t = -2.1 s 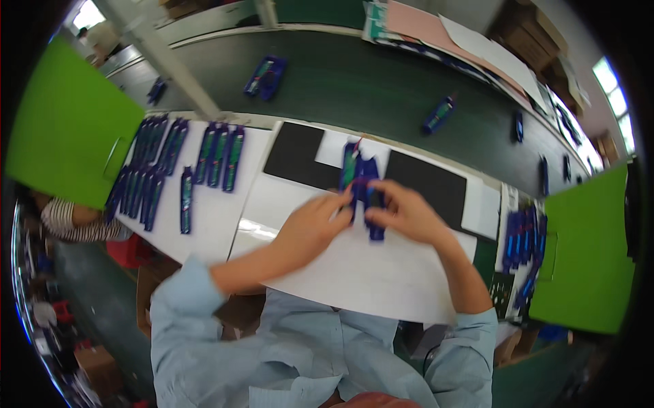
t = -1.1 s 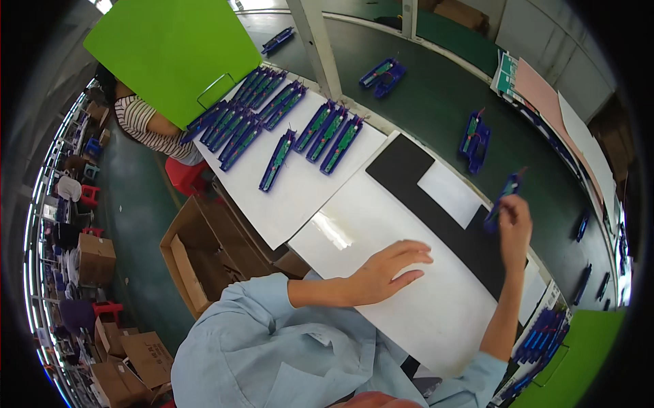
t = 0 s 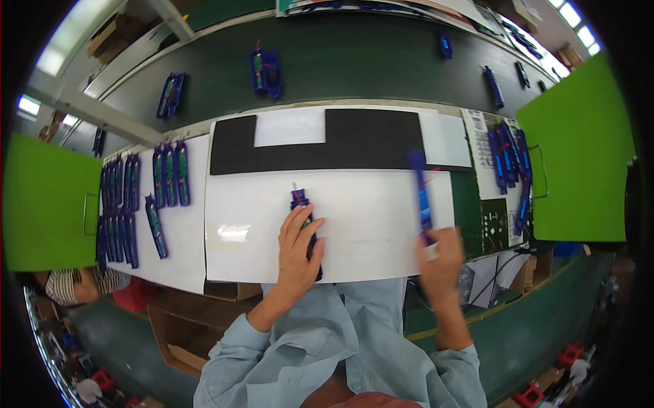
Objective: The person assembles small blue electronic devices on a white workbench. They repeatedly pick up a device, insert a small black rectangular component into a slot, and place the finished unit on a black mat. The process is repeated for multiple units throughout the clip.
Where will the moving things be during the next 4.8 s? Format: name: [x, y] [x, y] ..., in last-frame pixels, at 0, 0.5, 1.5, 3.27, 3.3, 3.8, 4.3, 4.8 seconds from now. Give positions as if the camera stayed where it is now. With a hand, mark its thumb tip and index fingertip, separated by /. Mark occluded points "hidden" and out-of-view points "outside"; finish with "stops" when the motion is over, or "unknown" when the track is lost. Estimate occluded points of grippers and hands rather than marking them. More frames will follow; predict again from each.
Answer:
blue shell with battery: [422, 202] [335, 246] [335, 246] [334, 231] [334, 231] [334, 234] [330, 238] [321, 243]
small black foam pad: hidden hidden [415, 125] [332, 247] [332, 247] [332, 247] hidden hidden
left hand: [320, 241]/[321, 221] [362, 217]/[373, 198] [417, 167]/[420, 148] [336, 286]/[339, 271] [336, 285]/[339, 271] [331, 281]/[335, 267] [322, 241]/[316, 235] [311, 258]/[308, 250]
right hand: [420, 240]/[428, 234] [427, 131]/[426, 123] [415, 121]/[416, 116] [343, 230]/[345, 210] [352, 223]/[356, 202] [330, 221]/[330, 216] [327, 233]/[325, 229] [318, 248]/[313, 241]

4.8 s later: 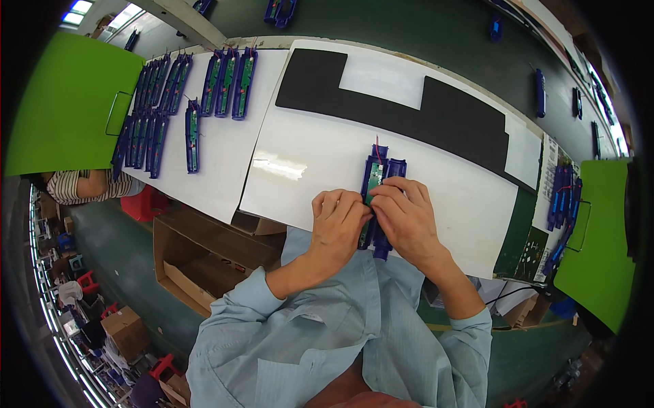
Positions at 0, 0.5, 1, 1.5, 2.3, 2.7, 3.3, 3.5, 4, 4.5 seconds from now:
blue shell with green circuit board: [373, 194] [372, 193] [374, 192] [374, 192] [372, 193] [386, 14] outside stops
blue shell with battery: [388, 208] [388, 213] [386, 214] [385, 213] [395, 218] [402, 33] [395, 5] stops
blue shell with green circuit board: [540, 94] [540, 94] [540, 94] [540, 94] [540, 94] [540, 94] [508, 59] [504, 55] [391, 191] [379, 205]
blue shell with battery: [495, 30] [495, 30] [495, 30] [495, 30] [495, 30] [495, 30] [492, 11] [544, 64] [417, 197] [406, 201]
small black foam pad: hidden hidden hidden hidden [396, 229] [403, 118] [394, 8] stops
left hand: [365, 219]/[366, 210] [368, 252]/[372, 230] [368, 253]/[374, 233] [368, 251]/[373, 232] [358, 253]/[368, 240] [385, 49]/[390, 40] [498, 90]/[497, 68] [499, 85]/[498, 70] [370, 249]/[396, 231] [481, 170]/[495, 135]
right hand: [379, 211]/[378, 202] [378, 209]/[380, 205] [379, 206]/[380, 204] [378, 207]/[378, 206] [382, 243]/[391, 199] [408, 39]/[415, 26] [492, 31]/[491, 21] [533, 88]/[534, 70] [418, 234]/[419, 221] [498, 145]/[505, 131]

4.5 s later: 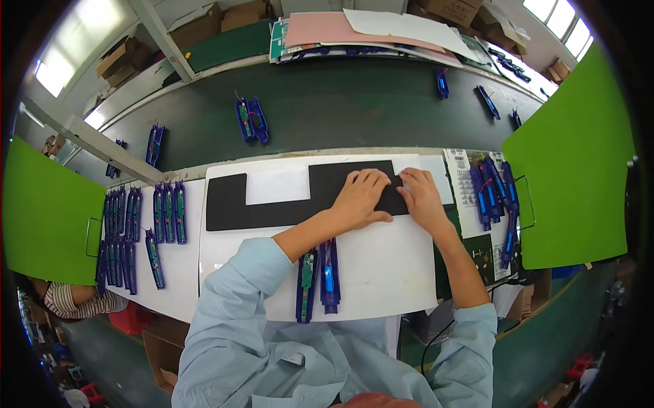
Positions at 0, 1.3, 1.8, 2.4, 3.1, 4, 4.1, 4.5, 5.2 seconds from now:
blue shell with battery: [329, 273] [334, 266] [332, 267] [330, 277] [323, 279] [307, 293] [307, 294] [303, 293] [299, 292]
small black foam pad: [398, 181] [321, 280] [318, 278] hidden hidden hidden hidden hidden hidden
left hand: [389, 219]/[389, 184] [327, 319]/[338, 306] [326, 318]/[340, 304] [314, 264]/[317, 250] [315, 290]/[310, 279] [317, 328]/[309, 307] stops
right hand: [399, 189]/[401, 173] [336, 278]/[339, 272] [335, 270]/[341, 261] [330, 272]/[333, 266] [323, 276]/[324, 271] [312, 289]/[311, 285] [312, 289]/[312, 286] [313, 291]/[312, 287] [318, 293]/[308, 277]

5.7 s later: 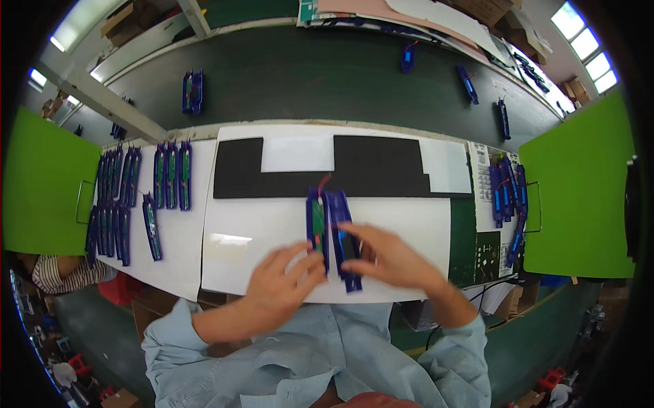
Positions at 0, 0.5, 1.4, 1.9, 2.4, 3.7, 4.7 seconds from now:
blue shell with green circuit board: [318, 231] [300, 73] stops
blue shell with battery: [344, 241] [319, 81] stops
blue shell with green circuit board: [504, 119] [504, 119] [397, 199] [301, 260] [302, 267] [302, 261] [309, 250]
blue shell with battery: [408, 57] [403, 51] [444, 100] [348, 242] [328, 265] [328, 265] [327, 254]
small black foam pad: [347, 248] [321, 84] [321, 84] [321, 84] [321, 84] [321, 84] hidden
small black foam pad: hidden hidden hidden [426, 182] [426, 182] [393, 237] [332, 270]
left hand: [316, 276]/[317, 267] [337, 197]/[345, 184] [335, 217]/[342, 199] [301, 229]/[299, 207] [311, 230]/[321, 206] [365, 237]/[368, 221] [330, 306]/[338, 293]
right hand: [344, 266]/[340, 222] [378, 62]/[402, 49] [443, 125]/[453, 118] [344, 271]/[359, 232] [340, 265]/[349, 242] [400, 229]/[398, 226] [332, 262]/[336, 253]

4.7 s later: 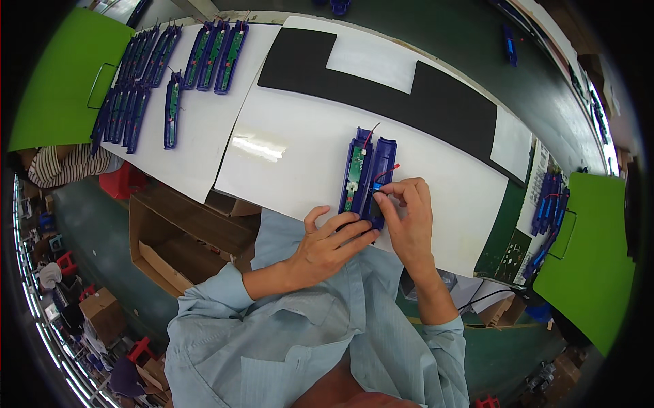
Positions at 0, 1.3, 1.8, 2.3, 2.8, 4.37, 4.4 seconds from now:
blue shell with green circuit board: [356, 175] [349, 178] [348, 179] [349, 183] [351, 183] outside outside
blue shell with battery: [380, 186] [371, 196] [362, 198] [360, 201] [363, 198] outside outside
blue shell with battery: [509, 46] [509, 46] [509, 46] [509, 46] [509, 46] [509, 46] outside
left hand: [356, 246]/[372, 234] [365, 196]/[361, 190] [345, 208]/[348, 197] [356, 249]/[357, 219] [354, 249]/[359, 228] [386, 26]/[383, 13] [390, 36]/[387, 23]
right hand: [379, 197]/[387, 188] [373, 194]/[375, 186] [360, 199]/[355, 189] [362, 196]/[363, 192] [363, 198]/[364, 197] [417, 4]/outside [434, 7]/outside

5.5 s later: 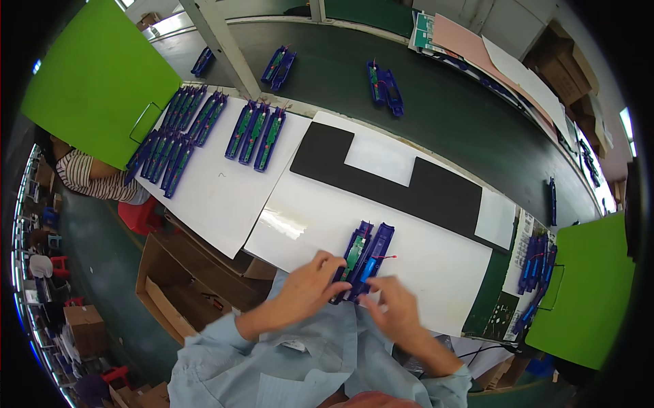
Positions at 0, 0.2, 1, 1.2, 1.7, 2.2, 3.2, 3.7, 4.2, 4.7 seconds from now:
small black foam pad: hidden [351, 139] [351, 139] [400, 216] [372, 277] [366, 274] [367, 267] stops
left hand: [345, 282]/[341, 265] [344, 209]/[342, 193] [349, 168]/[342, 140] [349, 232]/[353, 213] [352, 307]/[366, 296] [352, 306]/[365, 298] [352, 308]/[364, 296] [356, 296]/[364, 280] [355, 253]/[355, 247] [354, 267]/[353, 260]
right hand: [363, 297]/[371, 281] [387, 193]/[387, 183] [359, 143]/[364, 124] [411, 212]/[417, 191] [380, 280]/[388, 252] [375, 274]/[380, 248] [390, 264]/[402, 237] [372, 253]/[372, 247] [365, 260]/[368, 253] [366, 263]/[368, 258]

